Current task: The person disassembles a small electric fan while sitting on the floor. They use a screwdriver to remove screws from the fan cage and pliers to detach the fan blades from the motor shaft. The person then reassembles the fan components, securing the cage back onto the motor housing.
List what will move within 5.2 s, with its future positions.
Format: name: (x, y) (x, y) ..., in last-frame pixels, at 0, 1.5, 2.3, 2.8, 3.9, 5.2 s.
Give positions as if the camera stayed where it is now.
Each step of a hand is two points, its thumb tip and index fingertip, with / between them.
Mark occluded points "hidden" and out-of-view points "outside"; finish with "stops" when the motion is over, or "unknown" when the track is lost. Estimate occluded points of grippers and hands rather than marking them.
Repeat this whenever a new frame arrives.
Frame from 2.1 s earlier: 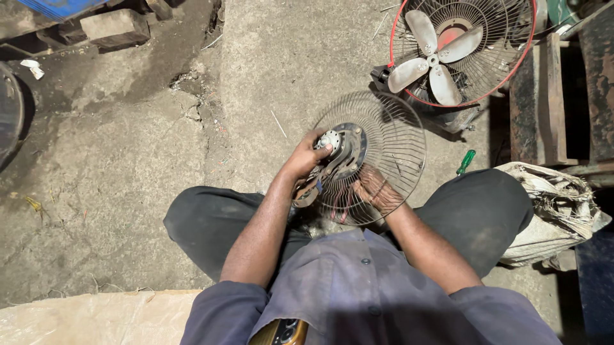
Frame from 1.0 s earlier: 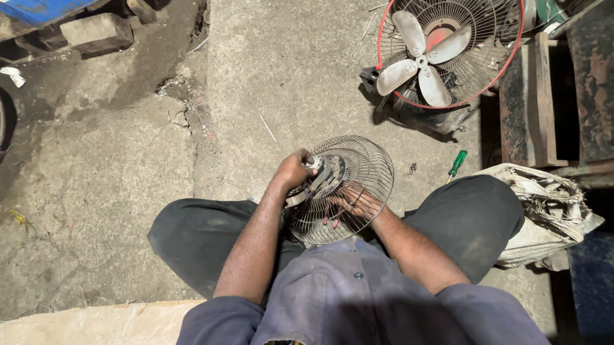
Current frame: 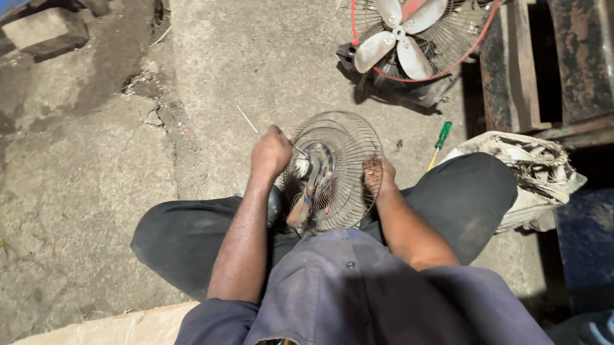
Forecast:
wire fan cage with motor and bracket: (328, 172) (321, 152) (258, 77) (251, 53) (272, 80) (336, 126)
long thin metal screw: (298, 149) (366, 143) (378, 148) (382, 147) (382, 147) hidden
scrap of blue tape: hidden (301, 194) (247, 150) (237, 121) hidden (304, 172)
left hand: (286, 134)/(279, 135) (312, 148)/(287, 137) (229, 78)/(226, 80) (212, 41)/(207, 40) (235, 88)/(256, 70) (299, 118)/(292, 117)
right hand: (376, 148)/(367, 154) (371, 149)/(369, 145) (384, 160)/(380, 156) (335, 222)/(334, 224) (421, 78)/(421, 63) (350, 172)/(352, 151)

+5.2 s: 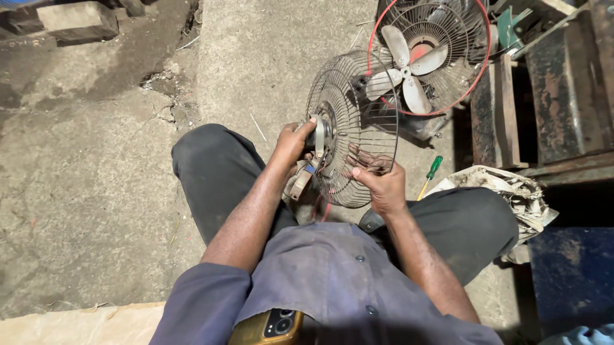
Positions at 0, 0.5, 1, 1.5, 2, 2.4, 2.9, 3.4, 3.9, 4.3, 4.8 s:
wire fan cage with motor and bracket: (345, 132) (356, 126) (359, 134) (365, 130) (383, 123) (383, 128) (376, 123) (372, 114) (384, 120) (389, 128) (394, 126)
scrap of blue tape: (310, 170) (314, 156) (324, 150) (296, 136) (312, 132) (337, 144) (330, 150) (330, 144) (329, 138) (329, 133) (228, 74)
left hand: (313, 121)/(304, 124) (315, 166)/(307, 157) (315, 156)/(312, 153) (306, 140)/(310, 141) (300, 139)/(302, 139) (337, 169)/(325, 152) (336, 159)/(335, 171) (290, 165)/(285, 163) (333, 144)/(320, 144) (330, 169)/(335, 166) (245, 107)/(218, 82)
right hand: (355, 170)/(358, 153) (349, 165)/(355, 155) (353, 157)/(358, 144) (375, 153)/(383, 142) (378, 155)/(384, 147) (374, 153)/(381, 145) (363, 158)/(369, 151) (364, 161)/(371, 149) (370, 159)/(379, 153) (379, 157)/(388, 147) (387, 158)/(394, 148)

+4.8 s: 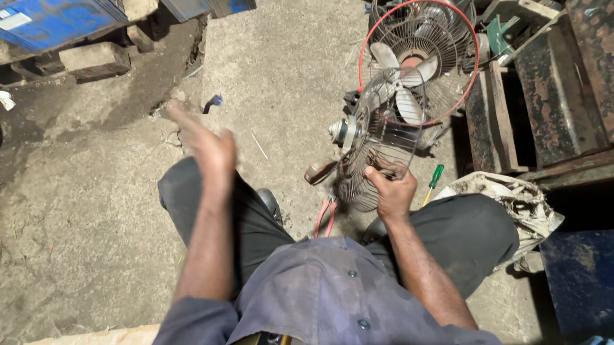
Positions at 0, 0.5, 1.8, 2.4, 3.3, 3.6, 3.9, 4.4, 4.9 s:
wire fan cage with motor and bracket: (374, 139) (364, 137) (360, 141) (353, 159) (349, 158) (348, 163) (342, 157) (348, 150) (354, 139)
scrap of blue tape: (214, 102) (215, 60) hidden hidden hidden hidden hidden hidden hidden
left hand: (231, 130)/(204, 109) (329, 183)/(324, 160) (325, 178)/(327, 166) (319, 191)/(337, 172) (327, 176)/(325, 172) (321, 166)/(321, 169) (319, 179)/(323, 178) (323, 184)/(322, 177) (327, 192)/(323, 189)
right hand: (370, 170)/(376, 159) (373, 168)/(379, 151) (369, 164)/(375, 148) (384, 154)/(383, 146) (384, 155)/(378, 146) (382, 156)/(377, 149) (393, 151)/(385, 146) (390, 153)/(388, 142) (367, 165)/(371, 146)

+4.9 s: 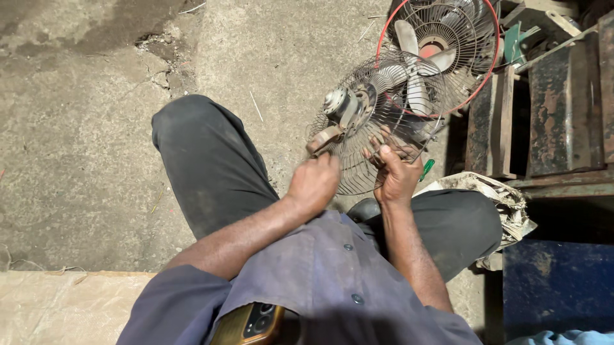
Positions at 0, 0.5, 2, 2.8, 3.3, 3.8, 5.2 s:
wire fan cage with motor and bracket: (374, 120) (355, 125) (349, 132) (362, 141) (363, 143) (365, 143) (367, 146)
left hand: (333, 169)/(329, 165) (294, 107)/(297, 115) (323, 114)/(332, 115) (327, 121)/(335, 118) (328, 123)/(335, 121) (327, 124)/(333, 120) (333, 127)/(336, 122)
right hand: (383, 149)/(390, 131) (358, 158)/(367, 150) (384, 163)/(373, 146) (367, 151)/(370, 144) (364, 151)/(367, 143) (367, 153)/(370, 144) (361, 148)/(365, 142)

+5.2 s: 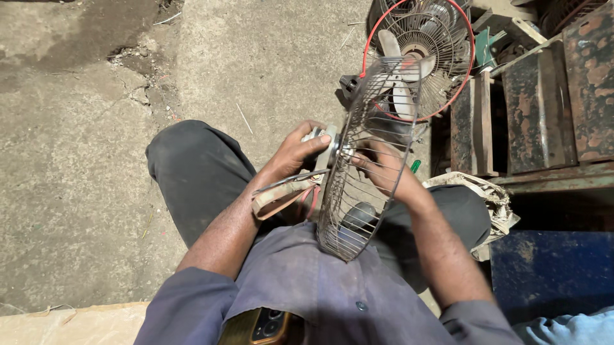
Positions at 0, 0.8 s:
wire fan cage with motor and bracket: (360, 155) (376, 167)
left hand: (327, 139)/(327, 132) (335, 150)/(335, 137)
right hand: (355, 157)/(358, 151) (370, 174)/(371, 169)

